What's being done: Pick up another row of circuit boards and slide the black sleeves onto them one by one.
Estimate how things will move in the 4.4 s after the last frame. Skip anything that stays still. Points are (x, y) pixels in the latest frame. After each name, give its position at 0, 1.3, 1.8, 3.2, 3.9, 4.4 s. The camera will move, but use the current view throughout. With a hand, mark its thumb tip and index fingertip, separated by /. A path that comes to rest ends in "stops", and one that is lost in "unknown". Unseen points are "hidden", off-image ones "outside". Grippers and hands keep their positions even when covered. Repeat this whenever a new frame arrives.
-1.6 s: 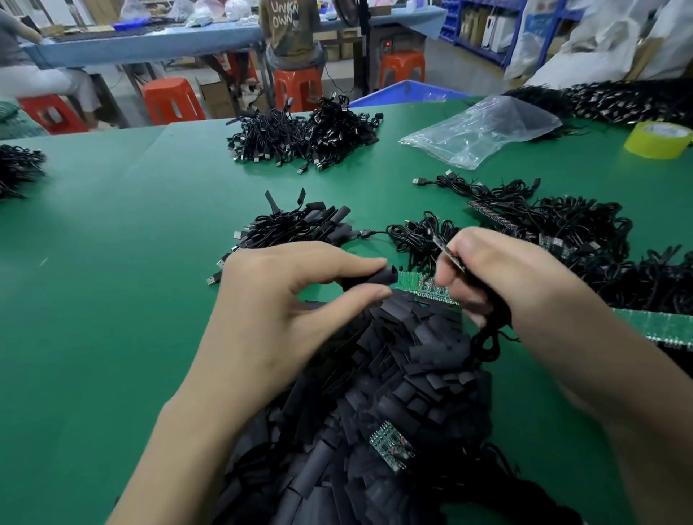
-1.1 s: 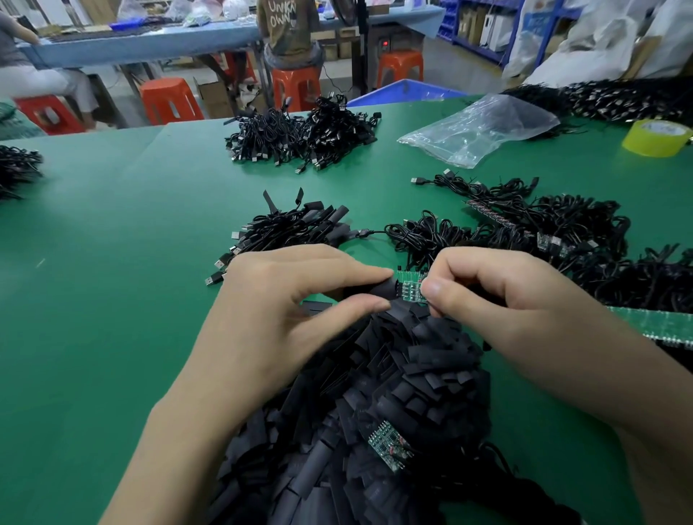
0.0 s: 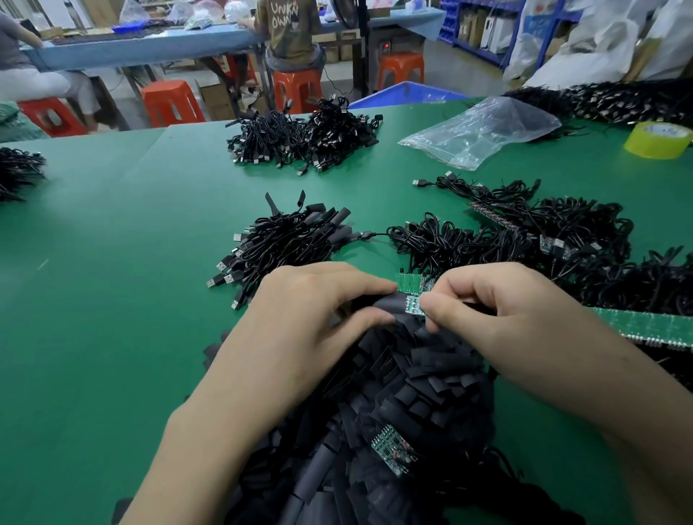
black sleeve: (381, 303) (380, 325) (373, 291) (365, 280) (379, 240) (378, 235)
black cable with circuit board: (416, 305) (415, 320) (411, 291) (406, 272) (412, 259) (410, 259)
left hand: (396, 317)/(400, 292) (398, 336)/(409, 311) (387, 302)/(388, 276) (384, 285)/(388, 258) (376, 253)/(346, 215) (389, 260)/(354, 212)
right hand: (417, 300)/(435, 341) (413, 307)/(414, 339) (420, 295)/(411, 298) (419, 274)/(423, 276) (433, 253)/(436, 286) (419, 265)/(415, 264)

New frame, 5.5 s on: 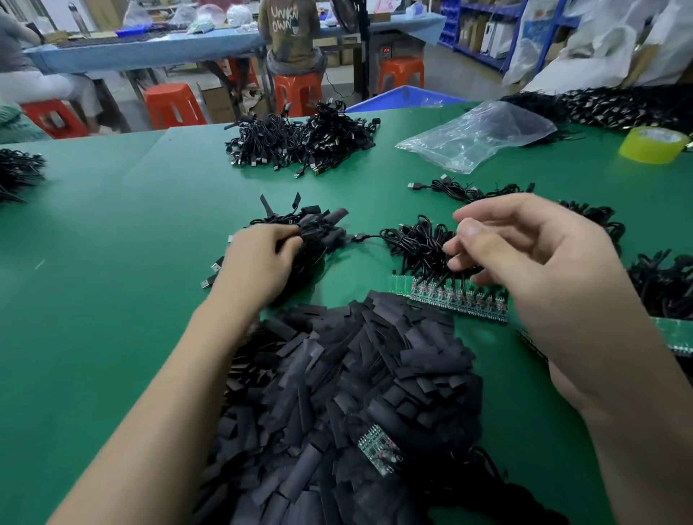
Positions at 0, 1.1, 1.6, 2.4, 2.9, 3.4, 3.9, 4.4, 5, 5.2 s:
black cable with circuit board: (376, 452) (411, 450) (389, 288) (371, 302) (345, 273) (370, 288) (397, 239) (383, 282) (411, 257) (413, 249)
black cable with circuit board: (387, 446) (424, 451) (408, 284) (384, 304) (470, 324) (442, 385) stops
black sleeve: hidden hidden hidden hidden hidden hidden hidden (357, 361) (361, 297) (354, 283)
left hand: (297, 239)/(295, 230) (383, 346)/(389, 363) (402, 319)/(396, 330) (392, 323)/(384, 309) (350, 263)/(356, 267) (374, 294)/(369, 292) (370, 376)/(370, 355) (350, 367)/(354, 358) (383, 318)/(380, 290) (368, 296)/(367, 267)
right hand: (463, 228)/(457, 221) (401, 445)/(400, 425) (408, 292)/(407, 304) (398, 304)/(399, 326) (444, 319)/(467, 333) (368, 330)/(368, 325) (415, 255)/(404, 289) (383, 300)/(409, 322) (386, 287)/(401, 310) (400, 250)/(397, 294)

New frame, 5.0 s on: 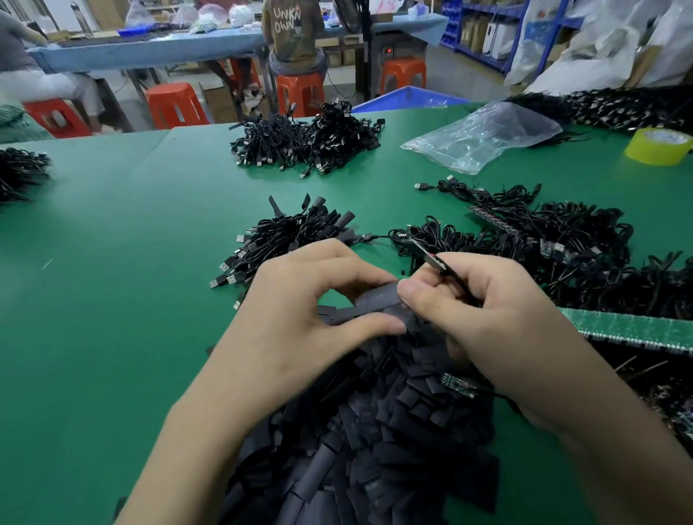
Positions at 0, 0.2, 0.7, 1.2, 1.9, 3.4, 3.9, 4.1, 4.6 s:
black cable with circuit board: (430, 258) (432, 250) (407, 279) (406, 287) (407, 291) (418, 286) (412, 274) (411, 276) (414, 291)
black sleeve: (379, 298) (372, 284) (356, 280) (363, 288) (369, 292) (388, 283) (374, 274) (374, 276) (379, 291)
left hand: (401, 318)/(398, 291) (385, 297)/(384, 268) (373, 299)/(375, 271) (381, 307)/(379, 278) (387, 307)/(389, 281) (397, 289)/(399, 266) (388, 283)/(390, 255) (387, 284)/(389, 258) (391, 294)/(388, 271)
right hand: (405, 288)/(419, 311) (423, 251)/(414, 295) (429, 261)/(449, 313) (421, 268)/(453, 317) (418, 276)/(438, 325) (423, 277)/(422, 324) (420, 265)/(419, 299) (419, 276)/(422, 303) (421, 289)/(419, 316)

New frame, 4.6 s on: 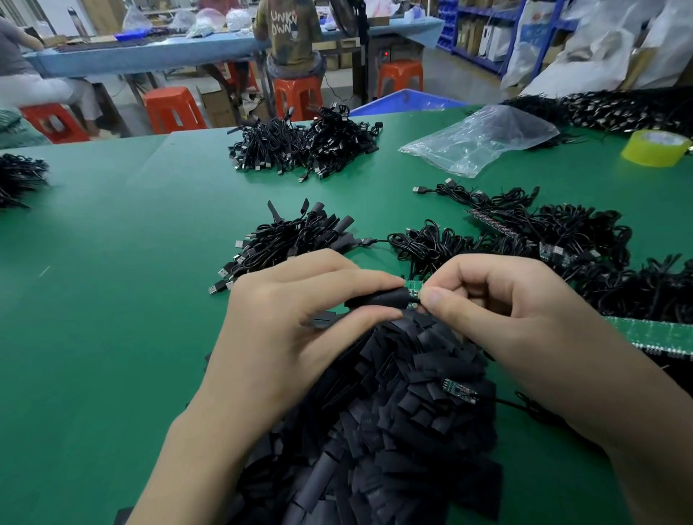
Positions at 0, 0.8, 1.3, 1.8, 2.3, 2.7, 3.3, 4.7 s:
black cable with circuit board: (415, 299) (422, 305) (415, 298) (420, 307) (413, 295) (417, 305) (418, 275) (310, 236)
black sleeve: (380, 299) (397, 303) (379, 296) (391, 305) (371, 294) (382, 301) (398, 246) (341, 213)
left hand: (392, 302)/(388, 279) (405, 312)/(403, 285) (397, 302)/(395, 276) (411, 313)/(413, 286) (396, 300)/(396, 273) (402, 307)/(401, 280) (400, 281)/(379, 209) (310, 273)/(309, 261)
right hand: (422, 297)/(420, 324) (432, 308)/(423, 330) (416, 301)/(420, 330) (413, 308)/(420, 335) (410, 298)/(419, 326) (421, 304)/(413, 331) (417, 275)/(412, 305) (463, 400)/(476, 386)

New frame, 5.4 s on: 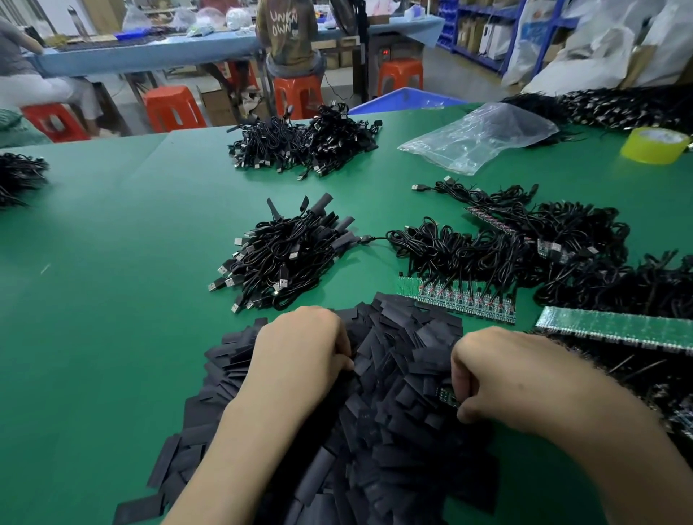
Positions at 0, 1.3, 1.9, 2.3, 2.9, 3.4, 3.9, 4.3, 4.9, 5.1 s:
black cable with circuit board: (450, 397) (443, 283) (467, 260) (475, 256) (413, 301) (412, 315) (418, 326) (406, 293) (415, 292) (414, 292)
black sleeve: hidden (394, 318) (386, 296) (367, 274) (374, 298) (383, 315) (389, 327) (370, 294) (384, 298) (383, 298)
left hand: (351, 357)/(344, 350) (372, 309)/(370, 321) (402, 305)/(403, 276) (378, 288)/(385, 261) (381, 310)/(389, 284) (399, 326)/(400, 301) (413, 341)/(423, 312) (382, 304)/(387, 281) (395, 300)/(394, 279) (396, 300)/(395, 280)
right hand: (458, 417)/(462, 400) (412, 282)/(419, 316) (416, 276)/(420, 290) (457, 257)/(459, 294) (423, 302)/(416, 305) (412, 313)/(418, 319) (411, 328)/(421, 324) (427, 291)/(410, 297) (424, 289)/(417, 300) (418, 292)/(413, 301)

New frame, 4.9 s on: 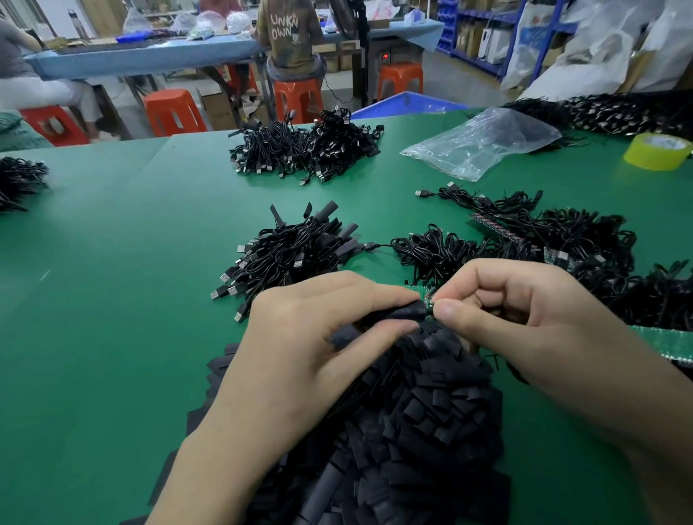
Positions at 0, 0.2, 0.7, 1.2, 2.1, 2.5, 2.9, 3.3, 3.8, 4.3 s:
black cable with circuit board: (429, 308) (427, 308) (426, 303) (432, 296) (415, 291) (416, 291) (410, 283) (431, 260) (308, 211) hidden
black sleeve: (396, 314) (396, 315) hidden hidden hidden hidden hidden (484, 224) (347, 192) (370, 214)
left hand: (408, 317)/(406, 294) (408, 317)/(407, 295) (400, 309)/(399, 283) (409, 296)/(400, 236) (371, 264)/(370, 235) (378, 271)/(377, 243) (370, 268)/(366, 218) (433, 347)/(434, 333) (313, 212)/(289, 194) (463, 308)/(464, 291)
right hand: (439, 306)/(430, 317) (432, 308)/(426, 317) (428, 297)/(431, 320) (427, 287)/(429, 316) (420, 287)/(407, 283) (420, 284)/(414, 281) (415, 280)/(411, 277) (481, 238)/(475, 241) (605, 188)/(588, 204) (521, 242)/(535, 273)

